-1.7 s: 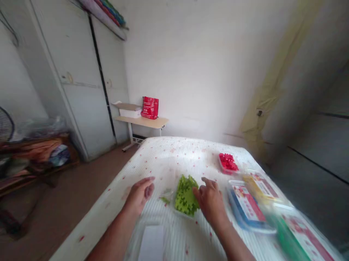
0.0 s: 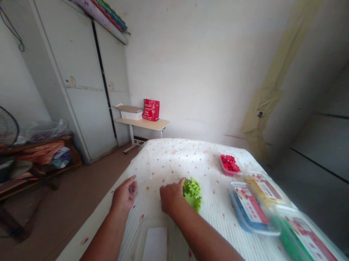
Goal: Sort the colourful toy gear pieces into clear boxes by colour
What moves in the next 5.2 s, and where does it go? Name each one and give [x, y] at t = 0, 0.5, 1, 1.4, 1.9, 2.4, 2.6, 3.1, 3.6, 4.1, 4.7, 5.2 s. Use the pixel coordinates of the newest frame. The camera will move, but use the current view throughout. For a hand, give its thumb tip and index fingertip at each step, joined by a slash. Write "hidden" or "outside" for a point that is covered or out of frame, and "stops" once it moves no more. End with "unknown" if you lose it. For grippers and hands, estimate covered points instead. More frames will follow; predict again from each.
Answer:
plain clear lid: [143, 173] [145, 174] [146, 173] [150, 175] [151, 173] [151, 173] [152, 173] [158, 174] stops
left hand: [136, 177]/[135, 178] [137, 178]/[136, 178] [138, 178]/[137, 178] [143, 179]/[142, 178] [144, 180]/[142, 178] [143, 180]/[142, 177] [143, 181]/[142, 177] [150, 181]/[150, 178] stops
right hand: [163, 205]/[164, 194] [190, 190]/[185, 183] [184, 199]/[184, 200] [205, 181]/[201, 182] [199, 189]/[192, 185] [200, 187]/[193, 185] [201, 188]/[194, 189] [208, 209]/[203, 201] [201, 203]/[194, 201] [198, 210]/[194, 196] [200, 211]/[194, 198] [186, 201]/[186, 196]

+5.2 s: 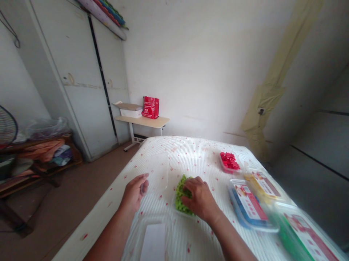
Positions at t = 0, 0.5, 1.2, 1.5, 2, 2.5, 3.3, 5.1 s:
plain clear lid: [156, 173] [156, 173] [156, 173] [156, 173] [156, 172] [156, 173] [168, 181] [188, 192]
left hand: [148, 179]/[147, 175] [148, 178]/[148, 176] [148, 178]/[148, 175] [148, 179]/[148, 176] [148, 179]/[147, 176] [148, 178]/[148, 176] [159, 181]/[160, 178] [177, 193]/[177, 188]
right hand: [185, 198]/[184, 194] [188, 194]/[186, 189] [192, 198]/[191, 186] [191, 194]/[190, 185] [190, 192]/[191, 183] [195, 185]/[200, 179] [201, 186]/[196, 186] [200, 178]/[199, 175]

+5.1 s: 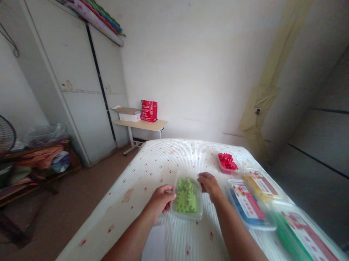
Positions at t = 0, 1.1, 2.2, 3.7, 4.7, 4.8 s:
left hand: [176, 195]/[176, 191] [176, 193]/[180, 176] [190, 200]/[180, 176] [189, 201]/[179, 175] [183, 196]/[182, 196] [184, 196]/[183, 197]
right hand: [199, 179]/[198, 177] [197, 176]/[197, 175] [203, 208]/[205, 208] [201, 209]/[205, 209] [205, 220]/[200, 210] [205, 218]/[200, 207]

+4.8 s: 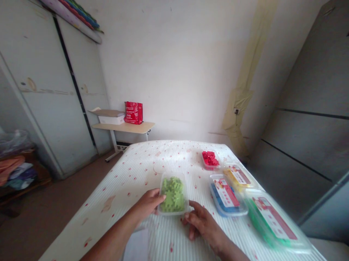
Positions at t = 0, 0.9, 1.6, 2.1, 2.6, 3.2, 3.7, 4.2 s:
clear box of light green gears: [173, 196] [193, 198] [197, 195] [195, 196] [198, 167] [213, 156] [214, 155] [216, 154]
plain clear lid: [173, 194] [193, 195] [197, 193] [195, 192] [198, 165] [213, 154] [214, 153] [216, 152]
clear box of red gears: [210, 159] [210, 159] [208, 158] [206, 157] [202, 140] [206, 132] [201, 133] [181, 154]
left hand: [168, 197]/[168, 197] [187, 201]/[189, 199] [191, 198]/[192, 195] [187, 194]/[183, 194] [195, 167]/[193, 168] [210, 155]/[208, 155] unknown
right hand: [187, 214]/[184, 205] [225, 199]/[225, 205] [216, 166]/[214, 166] [211, 161]/[210, 163] [208, 145]/[208, 146] [213, 138]/[213, 138] [207, 139]/[207, 140] [190, 164]/[191, 167]

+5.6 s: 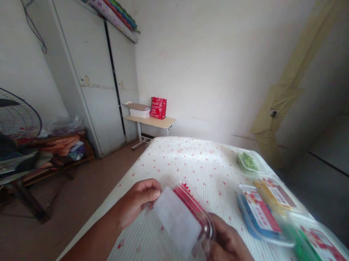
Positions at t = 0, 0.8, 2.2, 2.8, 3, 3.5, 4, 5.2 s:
clear box of red gears: [191, 205] [191, 205] [191, 205] [191, 211] [192, 211] [194, 212] [199, 211] [205, 217]
clear lid with red label: [177, 220] [196, 195] [186, 209] [188, 209] [188, 209] [189, 209] [193, 211] [195, 214]
left hand: [160, 194]/[158, 197] [175, 179]/[177, 177] [168, 190]/[172, 190] [168, 193]/[173, 189] [169, 193]/[173, 189] [172, 190]/[172, 183] [179, 188]/[180, 180] [180, 201]/[174, 214]
right hand: [207, 238]/[196, 220] [223, 203]/[220, 198] [207, 211]/[205, 201] [207, 209]/[206, 211] [206, 210]/[209, 213] [207, 210]/[207, 213] [197, 183]/[200, 186] [210, 216]/[213, 221]

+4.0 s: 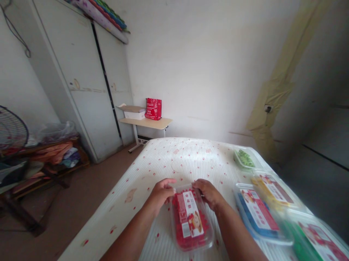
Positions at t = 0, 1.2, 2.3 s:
clear box of red gears: [191, 219] [195, 228] [194, 231]
left hand: [175, 191]/[176, 182] [175, 206]/[170, 220] [182, 247]/[173, 256]
right hand: [193, 184]/[196, 188] [207, 219]/[211, 223] [211, 246]/[216, 244]

